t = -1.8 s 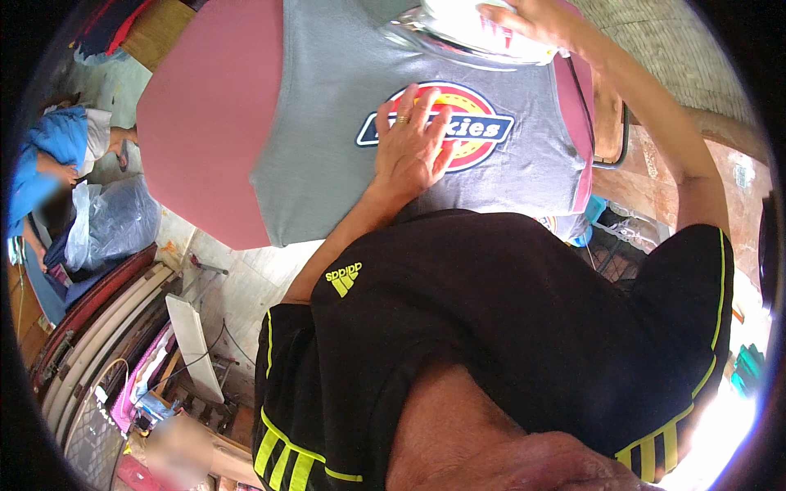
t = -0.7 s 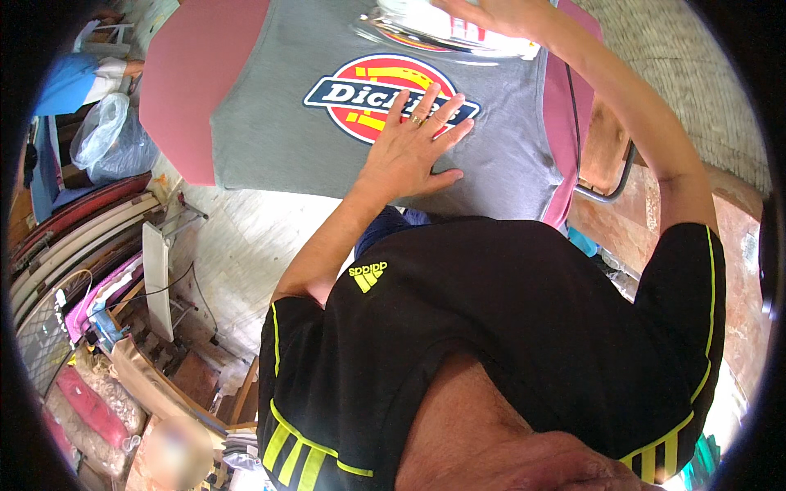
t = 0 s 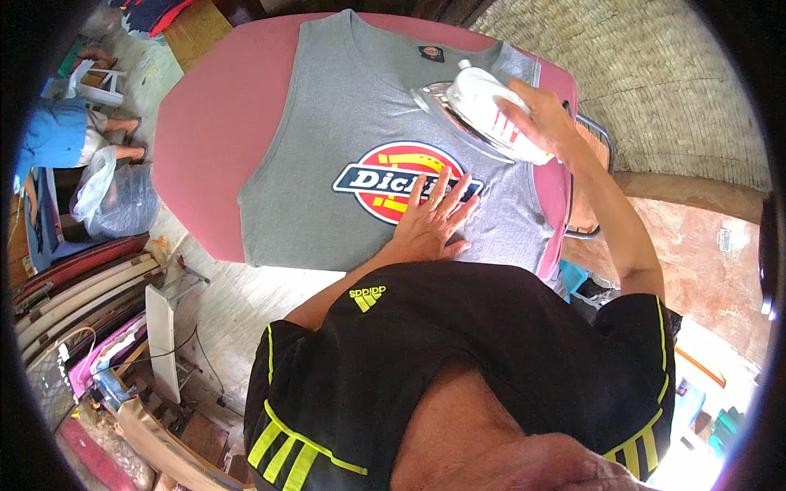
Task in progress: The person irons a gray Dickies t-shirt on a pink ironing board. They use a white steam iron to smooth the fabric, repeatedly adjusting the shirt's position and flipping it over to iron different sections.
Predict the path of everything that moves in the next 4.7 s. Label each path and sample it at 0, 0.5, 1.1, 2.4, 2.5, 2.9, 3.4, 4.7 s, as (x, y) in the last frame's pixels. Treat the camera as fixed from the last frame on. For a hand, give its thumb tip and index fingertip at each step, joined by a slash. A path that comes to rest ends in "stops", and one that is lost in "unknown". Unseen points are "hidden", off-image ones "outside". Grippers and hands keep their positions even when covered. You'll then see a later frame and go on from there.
white steam iron: (488, 113) (459, 61) (507, 107) (475, 128) (480, 131) (525, 178) (519, 256) (515, 109)
left hand: (468, 245)/(477, 199) (470, 250)/(479, 206) (414, 149)/(411, 122) (367, 100)/(353, 69) (367, 101)/(354, 70) (377, 99)/(358, 66) (464, 161)/(479, 132) (460, 191)/(472, 155)
right hand: (500, 101)/(506, 95) (450, 31)/(461, 28) (515, 82)/(518, 75) (489, 129)/(488, 120) (496, 129)/(498, 120) (547, 169)/(549, 159) (541, 262)/(543, 257) (532, 80)/(541, 69)

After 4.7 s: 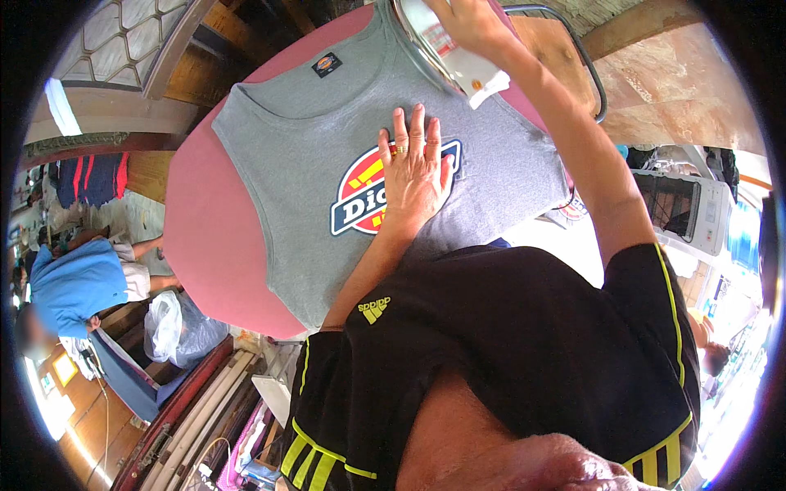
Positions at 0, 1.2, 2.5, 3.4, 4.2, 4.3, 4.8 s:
white steam iron: (447, 47) (441, 43) (285, 192) (355, 272) (443, 61) (434, 60) (412, 68)
left hand: (449, 157)/(435, 119) (487, 184)/(457, 149) (306, 277)/(280, 279) (327, 326)/(315, 325) (452, 196)/(414, 170) (453, 198)/(416, 170) (281, 128)/(259, 113)
right hand: (439, 10)/outside (426, 18)/outside (267, 192)/(265, 178) (328, 275)/(320, 245) (425, 44)/(417, 26) (413, 46)/(405, 27) (411, 46)/(401, 36)

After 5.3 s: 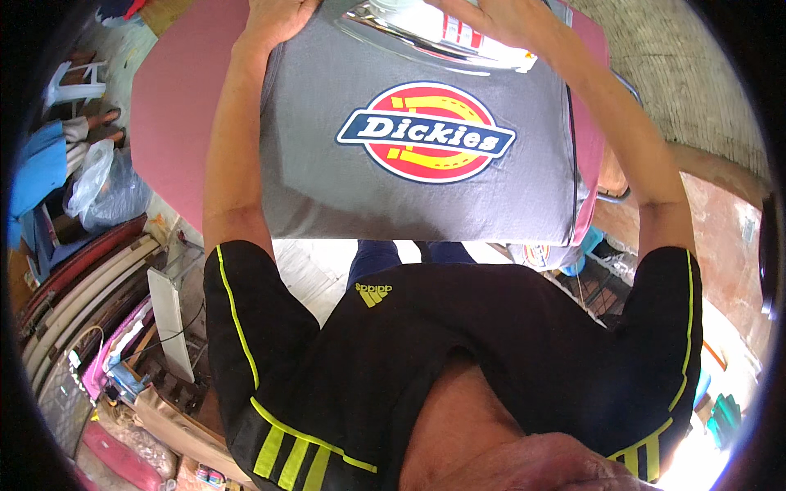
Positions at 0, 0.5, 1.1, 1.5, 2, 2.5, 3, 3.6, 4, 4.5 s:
white steam iron: (440, 32) (406, 21) (382, 7) outside outside outside (437, 13) (544, 78) (468, 41) (408, 30)
right hand: (433, 2)/outside (402, 0)/outside outside outside outside outside outside (564, 71)/(556, 56) (473, 19)/(479, 20) outside/(406, 3)

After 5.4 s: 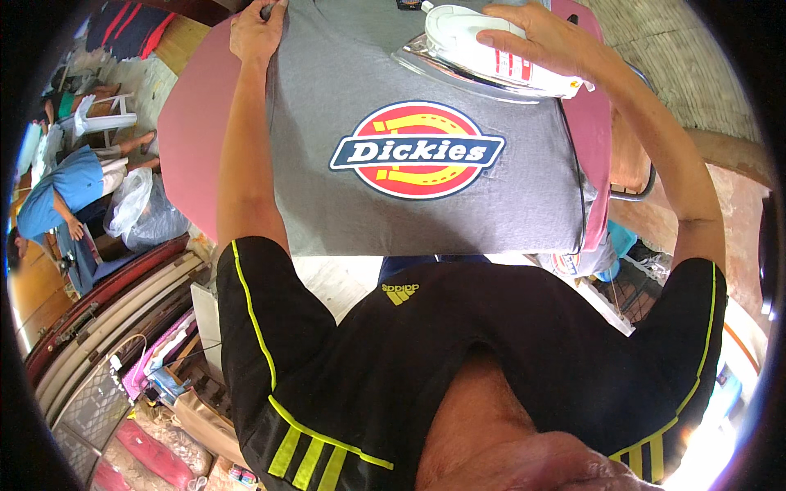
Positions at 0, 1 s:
white steam iron: (489, 54) (670, 201)
gray Dickies sleeveless shirt: (418, 135) (405, 124)
left hand: (281, 2)/(271, 9) (231, 80)/(218, 73)
right hand: (483, 41)/(496, 38) (692, 178)/(683, 184)

